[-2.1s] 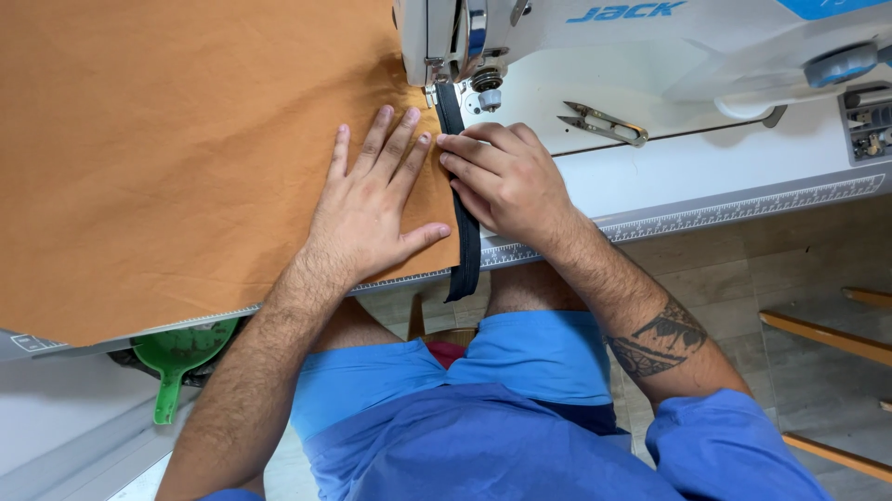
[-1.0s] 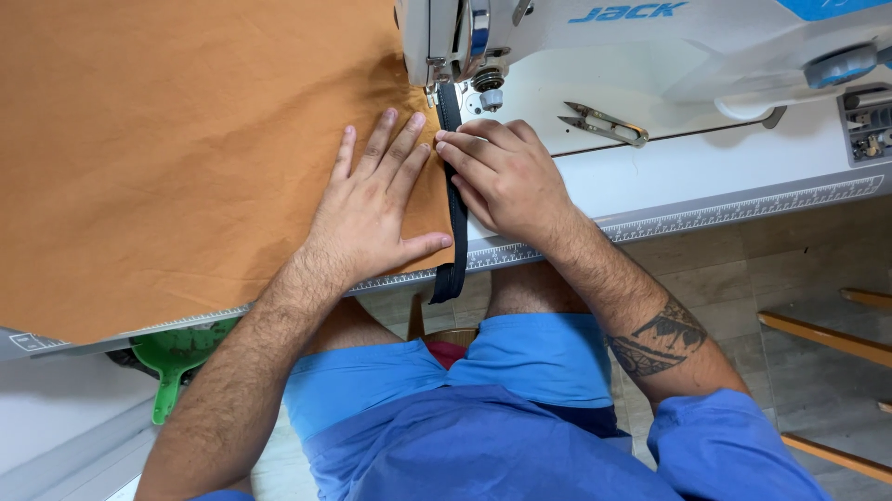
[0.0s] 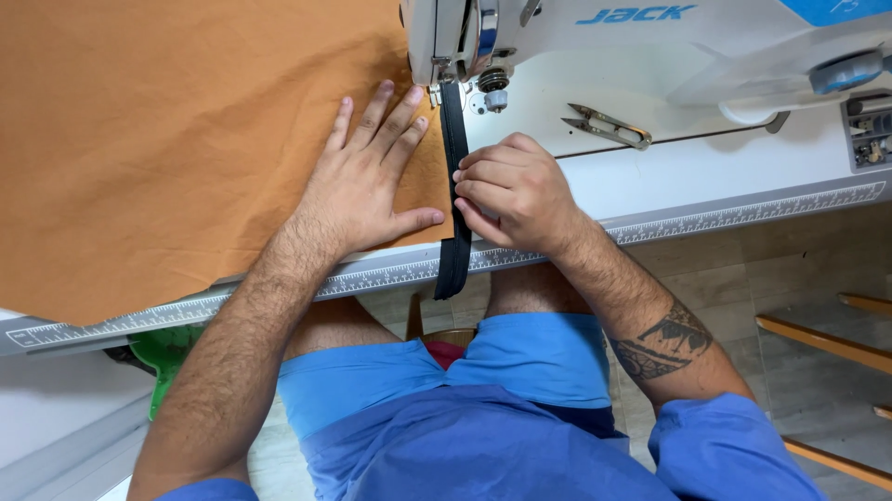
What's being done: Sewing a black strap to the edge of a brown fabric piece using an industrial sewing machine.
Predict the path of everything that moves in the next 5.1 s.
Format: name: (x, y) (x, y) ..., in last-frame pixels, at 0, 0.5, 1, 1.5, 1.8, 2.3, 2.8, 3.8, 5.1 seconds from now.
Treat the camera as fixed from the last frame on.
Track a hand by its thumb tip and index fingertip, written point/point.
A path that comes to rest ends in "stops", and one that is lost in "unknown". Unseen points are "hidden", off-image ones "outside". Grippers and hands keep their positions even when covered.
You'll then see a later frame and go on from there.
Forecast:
brown fabric piece: (195, 142) (193, 139) (187, 138) (181, 130) (185, 127) (181, 125) (178, 124) (179, 114) (172, 105)
black strap: (459, 202) (459, 201) (460, 200) (455, 194) (453, 189) (455, 187) (455, 188) (453, 166) (452, 151)
left hand: (448, 220)/(424, 114) (442, 219)/(425, 118) (443, 216)/(416, 99) (435, 187)/(415, 72) (430, 180)/(412, 68) (432, 183)/(410, 83) (430, 179)/(410, 77) (445, 145)/(410, 48) (429, 116)/(404, 20)
right hand: (452, 194)/(458, 189) (450, 198)/(444, 172) (449, 196)/(444, 171) (446, 182)/(442, 149) (446, 185)/(449, 164) (452, 189)/(450, 173) (457, 175)/(441, 156) (454, 171)/(452, 155) (454, 174)/(451, 150)

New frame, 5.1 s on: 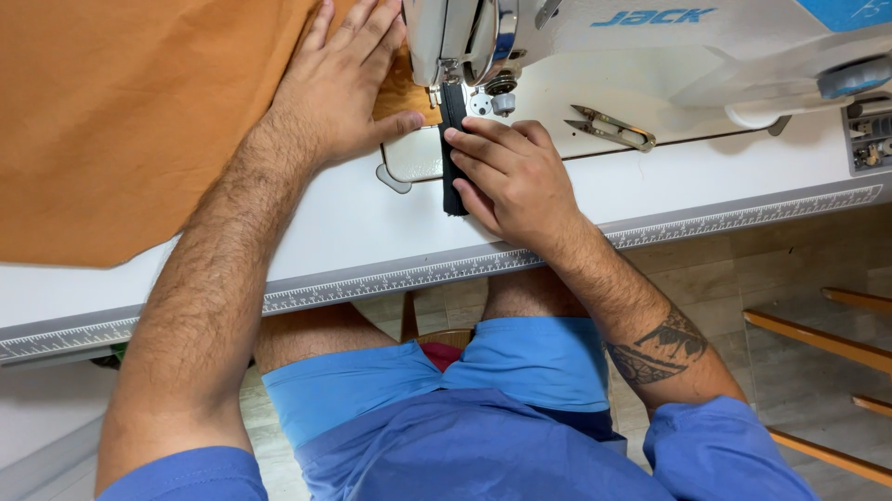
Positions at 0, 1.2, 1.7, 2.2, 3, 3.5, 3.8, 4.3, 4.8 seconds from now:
brown fabric piece: (153, 104) (134, 86) (143, 89) (119, 74) (4, 119) (29, 111) (53, 134) (109, 244) (162, 273)
black strap: (452, 153) (455, 132) (455, 132) (455, 132) (265, 132) (285, 93) (312, 109) (401, 198) (406, 247)
metal thread snips: (613, 129) (613, 129) (613, 129) (613, 129) (613, 129) (593, 142) (592, 142) (586, 180) (442, 348)
left hand: (428, 116)/(400, 14) (420, 80)/(411, 31) (417, 75)/(411, 23) (418, 76)/(410, 27) (284, 219)/(270, 142) (372, 232)/(357, 222) (378, 261)/(379, 257) (435, 321)/(438, 320) (417, 312)/(421, 313)
right hand: (454, 177)/(451, 153) (755, 152)/(779, 116) (731, 141)/(725, 137) (741, 170)/(771, 135) (621, 176)/(629, 151) (594, 157)/(591, 136) (601, 158)/(597, 134) (590, 183)/(585, 179) (437, 357)/(447, 333)

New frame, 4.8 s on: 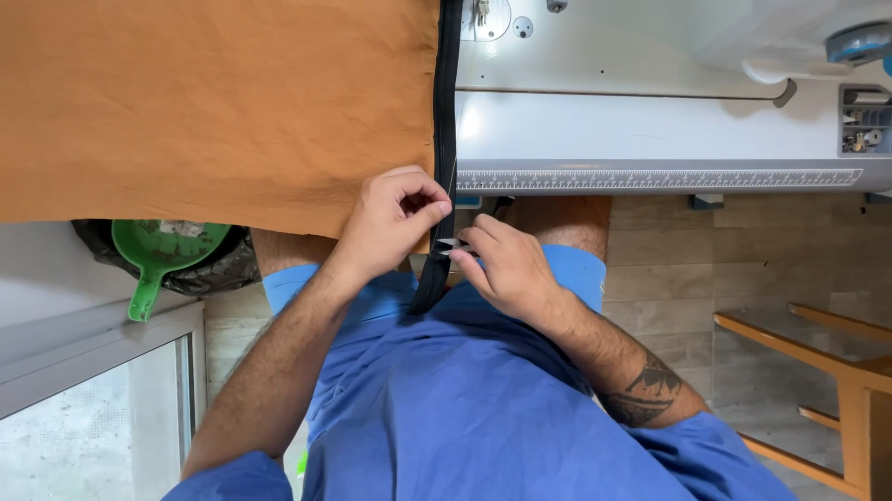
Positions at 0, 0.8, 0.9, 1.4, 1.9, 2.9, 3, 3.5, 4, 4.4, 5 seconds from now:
brown fabric piece: (223, 111) (169, 78) (167, 76) (169, 69) (201, 76) (140, 68) (143, 68) (129, 58) (169, 57) (200, 66) (223, 72)
black strap: (445, 139) (442, 68) (442, 65) (440, 69) (407, 153) (313, 138) (334, 110) (412, 76) (455, 151) (467, 185) (502, 211)
metal thread snips: (459, 248) (487, 277) (486, 277) (492, 276) (484, 262) (534, 238) (526, 243) (514, 250) (509, 248) (496, 233) (529, 232)
left hand: (444, 203)/(448, 204) (445, 209)/(423, 217) (432, 210)/(423, 219) (428, 209)/(416, 221) (385, 225)/(395, 246) (236, 303)/(211, 306) (259, 265)/(240, 281) (380, 117)/(364, 106) (433, 175)/(433, 117) (442, 201)/(443, 198) (503, 226)/(509, 197)
right hand: (454, 253)/(462, 239) (476, 276)/(470, 272) (474, 275)/(470, 273) (479, 273)/(474, 271) (472, 257)/(464, 260) (538, 229)/(521, 236) (527, 238)/(517, 242) (503, 243)/(501, 240) (492, 241)/(492, 240) (457, 228)/(479, 246) (484, 217)/(514, 238)

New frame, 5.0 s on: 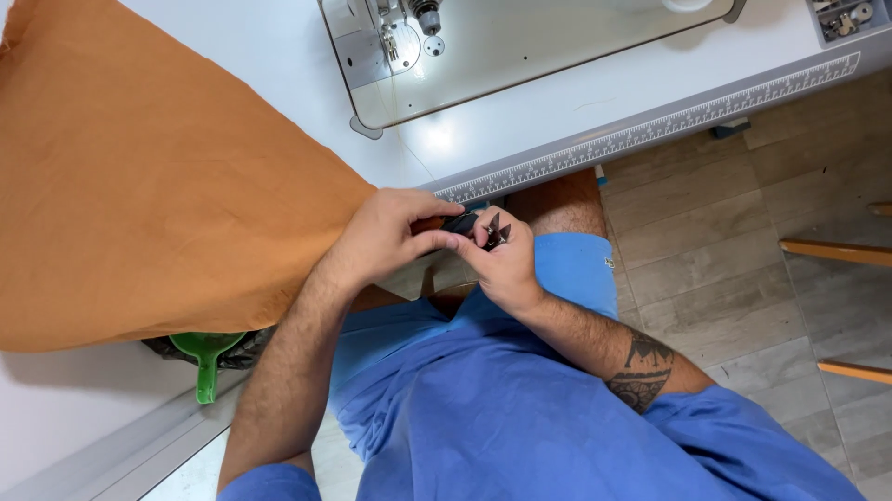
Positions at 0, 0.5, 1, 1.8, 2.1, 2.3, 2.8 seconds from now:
brown fabric piece: (153, 195) (172, 178) (177, 183) (278, 194) (254, 177) (234, 171) (212, 166)
black strap: (463, 224) (462, 198) (454, 212) (452, 197) (453, 185) (451, 182) (427, 224)
metal thread snips: (496, 235) (500, 225) (503, 221) (464, 218) (469, 208) (462, 207) (472, 198)
left hand: (459, 241)/(460, 211) (478, 228)/(483, 162) (428, 155)/(426, 153) (443, 191)/(425, 189) (442, 174)/(436, 183) (444, 177)/(434, 182) (411, 146)/(415, 156)
right hand: (449, 234)/(484, 246) (453, 218)/(490, 236) (455, 214)/(490, 233) (458, 219)/(460, 214) (457, 210)/(468, 205) (447, 208)/(462, 199) (456, 195)/(465, 194)

